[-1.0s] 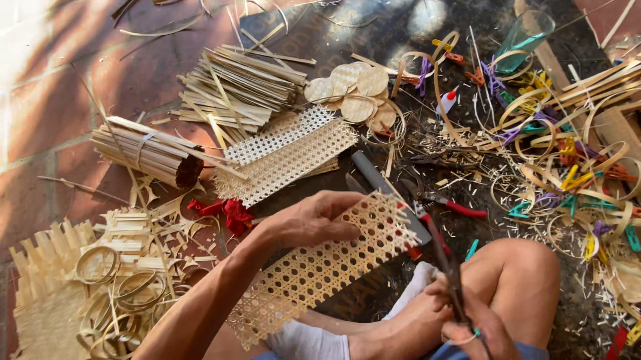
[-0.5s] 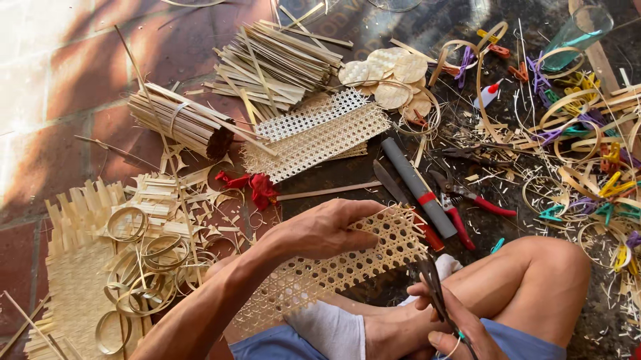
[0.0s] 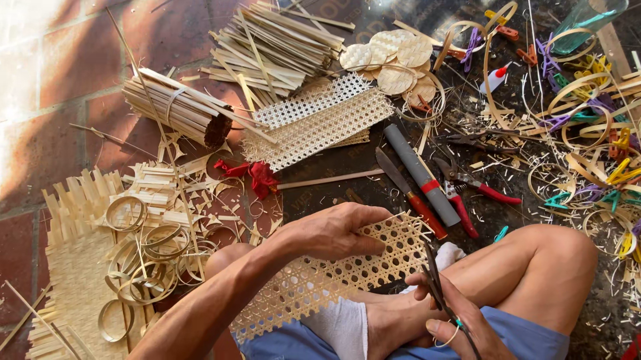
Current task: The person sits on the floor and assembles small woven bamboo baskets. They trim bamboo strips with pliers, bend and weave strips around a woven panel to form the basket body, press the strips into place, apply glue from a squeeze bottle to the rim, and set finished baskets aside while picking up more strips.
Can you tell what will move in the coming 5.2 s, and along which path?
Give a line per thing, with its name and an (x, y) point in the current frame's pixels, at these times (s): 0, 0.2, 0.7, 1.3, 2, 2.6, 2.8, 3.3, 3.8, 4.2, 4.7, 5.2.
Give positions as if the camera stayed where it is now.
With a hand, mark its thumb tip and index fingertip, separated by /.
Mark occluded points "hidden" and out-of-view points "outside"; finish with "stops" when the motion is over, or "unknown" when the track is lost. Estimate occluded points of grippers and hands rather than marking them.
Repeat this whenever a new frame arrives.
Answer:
open-weave bamboo panel: (330, 274) (328, 280) (329, 303) (222, 297) (246, 324) (257, 328) (264, 325) (236, 327) (235, 247) (249, 238) (252, 299) (267, 316)
large black scissors: (438, 288) (434, 285) (428, 289) (331, 215) (529, 147) (516, 158) (516, 158) hidden hidden hidden hidden hidden
left hand: (382, 250)/(393, 231) (382, 254)/(396, 238) (383, 280)/(400, 265) (225, 259)/(235, 243) (201, 298)/(212, 284) (221, 311)/(228, 293) (225, 303)/(232, 287) (228, 296)/(235, 281) (178, 289)/(180, 275) (192, 283)/(188, 273) (244, 348)/(213, 328) (235, 291)/(233, 273)
right hand: (437, 325)/(431, 276) (435, 324)/(424, 288) (424, 315)/(416, 291) (382, 227)/(362, 197) (507, 179)/(519, 167) (358, 202)/(367, 170) (320, 211)/(337, 178) (377, 291)/(344, 269) (294, 240)/(289, 236) (334, 213)/(327, 203) (285, 326)/(267, 314) (306, 338)/(305, 338)

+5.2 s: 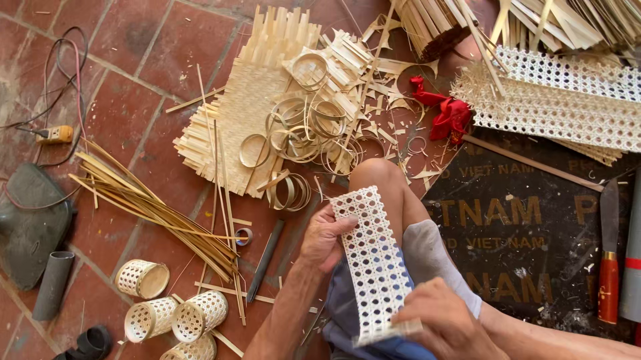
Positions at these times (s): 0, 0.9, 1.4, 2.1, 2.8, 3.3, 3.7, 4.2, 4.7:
open-weave bamboo panel: (375, 265) (370, 298) (366, 268) (371, 264) (363, 270) (372, 292) (369, 274) (376, 276) (384, 279)
left hand: (356, 220)/(361, 202) (377, 340)/(359, 255) (365, 288)/(366, 238) (375, 267)/(376, 237) (344, 289)/(355, 279) (357, 310)/(366, 301) (363, 301)/(368, 286) (392, 313)/(373, 243) (392, 295)/(376, 246)
right hand: (408, 320)/(400, 314) (381, 288)/(378, 287) (368, 288)/(358, 286) (378, 275)/(365, 257) (390, 296)/(385, 283) (405, 318)/(406, 312) (394, 304)/(391, 293) (380, 278)/(376, 275) (399, 279)/(393, 273)

